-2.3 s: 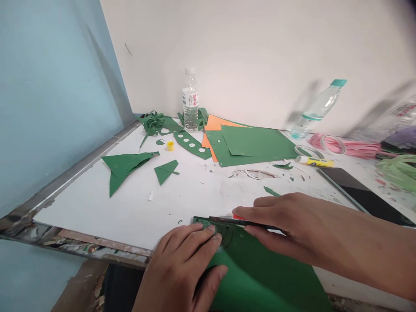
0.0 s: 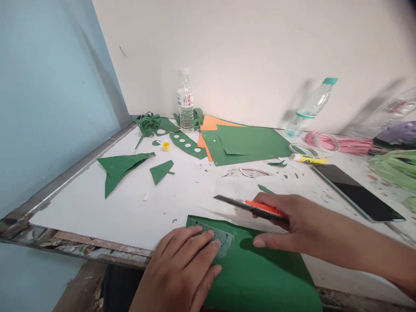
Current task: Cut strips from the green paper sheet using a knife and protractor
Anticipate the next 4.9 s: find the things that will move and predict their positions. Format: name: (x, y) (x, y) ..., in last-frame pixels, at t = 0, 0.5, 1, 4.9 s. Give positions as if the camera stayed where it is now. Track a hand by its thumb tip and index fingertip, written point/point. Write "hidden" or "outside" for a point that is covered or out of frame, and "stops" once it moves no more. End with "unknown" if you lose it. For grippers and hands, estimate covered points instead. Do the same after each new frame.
large green paper sheet: (250, 269) (256, 273) (263, 283) (253, 270)
red utility knife: (259, 208) (256, 222) (264, 223) hidden
clear plastic protractor: (217, 240) (231, 244) (243, 253) (246, 243)
left hand: (216, 263)/(222, 245) (237, 277)/(241, 256) (247, 291)/(253, 267) (255, 287)/(259, 254)
right hand: (255, 236)/(259, 222) (254, 232)/(268, 239) (260, 238)/(279, 242) unknown

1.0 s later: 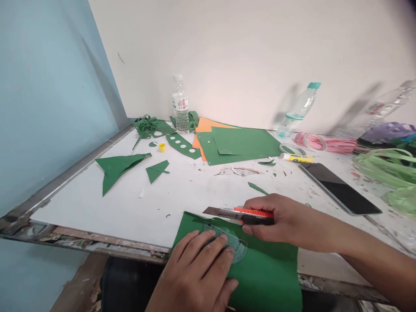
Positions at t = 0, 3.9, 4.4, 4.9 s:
large green paper sheet: (244, 267) (237, 258) (237, 259) (235, 260)
red utility knife: (247, 215) hidden hidden (283, 218)
clear plastic protractor: (228, 242) (232, 234) (233, 235) (243, 243)
left hand: (229, 274)/(236, 254) (238, 272)/(243, 243) (241, 274)/(243, 243) (247, 276)/(251, 258)

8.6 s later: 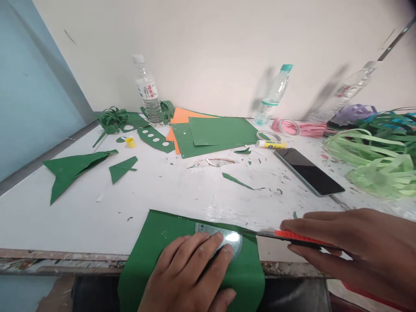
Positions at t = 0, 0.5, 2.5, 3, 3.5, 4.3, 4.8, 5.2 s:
large green paper sheet: (195, 264) (193, 268) (184, 260) (183, 259) (181, 258) (178, 289) (187, 299) (196, 266)
red utility knife: hidden (261, 217) (289, 240) (298, 219) (306, 199) (300, 198) stops
clear plastic protractor: (220, 239) (218, 242) (237, 245) (237, 247) (238, 249) (251, 200) (240, 175) (243, 173)
left hand: (230, 281)/(233, 250) (229, 283)/(230, 255) (253, 291)/(253, 259) (252, 291)/(253, 259) (238, 279)/(249, 269) outside (224, 243)/(229, 230) (220, 192)/(207, 195)

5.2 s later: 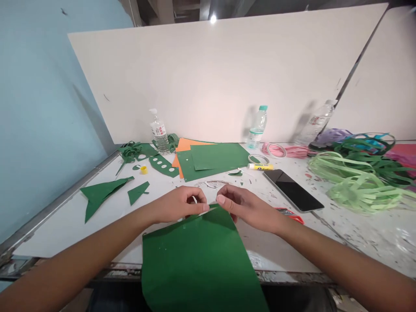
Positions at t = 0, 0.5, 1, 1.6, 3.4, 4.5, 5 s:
large green paper sheet: (195, 264) (215, 259) (213, 256) (212, 251) (211, 171) (215, 170) (215, 172)
long thin green paper strip: hidden hidden (200, 215) (197, 210) (166, 180) (171, 182) (170, 183)
left hand: (212, 209)/(204, 211) (211, 200)/(208, 208) (210, 201)/(205, 209) (201, 212)/(191, 219) (174, 165)/(172, 175) (173, 166)/(174, 172) (175, 169)/(171, 175)
right hand: (217, 198)/(223, 208) (211, 214)/(228, 217) (209, 214)/(230, 218) (213, 203)/(228, 214) (241, 165)/(241, 169) (243, 170)/(240, 169) (241, 169)/(240, 170)

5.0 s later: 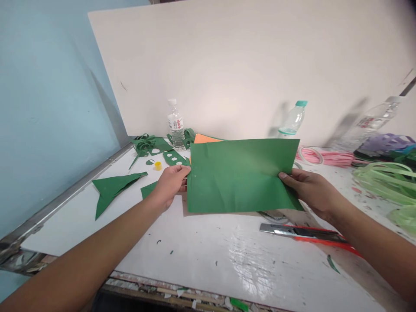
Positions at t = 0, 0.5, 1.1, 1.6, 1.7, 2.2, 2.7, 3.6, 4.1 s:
large green paper sheet: (243, 176) (243, 176) (246, 171) (247, 169) (248, 168) (254, 163) (258, 160) (259, 155) (260, 152)
long thin green paper strip: (189, 184) (191, 184) (193, 178) (193, 177) (194, 176) (197, 172) (198, 171) (220, 178) (165, 210)
left hand: (195, 168)/(190, 175) (195, 169)/(194, 175) (196, 168)/(194, 176) (197, 169)/(195, 176) (198, 168)/(196, 178) (198, 168)/(199, 177) (197, 170)/(196, 177) (207, 174)/(204, 180) (129, 222)/(126, 223)

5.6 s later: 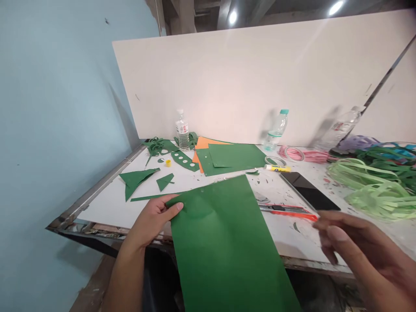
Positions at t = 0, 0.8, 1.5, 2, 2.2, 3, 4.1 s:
large green paper sheet: (226, 247) (225, 244) (222, 231) (222, 225) (225, 226) (235, 222) (231, 216)
left hand: (185, 203)/(187, 197) (204, 177)/(211, 188) (228, 206)/(209, 205) (225, 204)/(206, 203) (225, 204)/(208, 206) (223, 196)/(204, 199) (208, 190)/(192, 194)

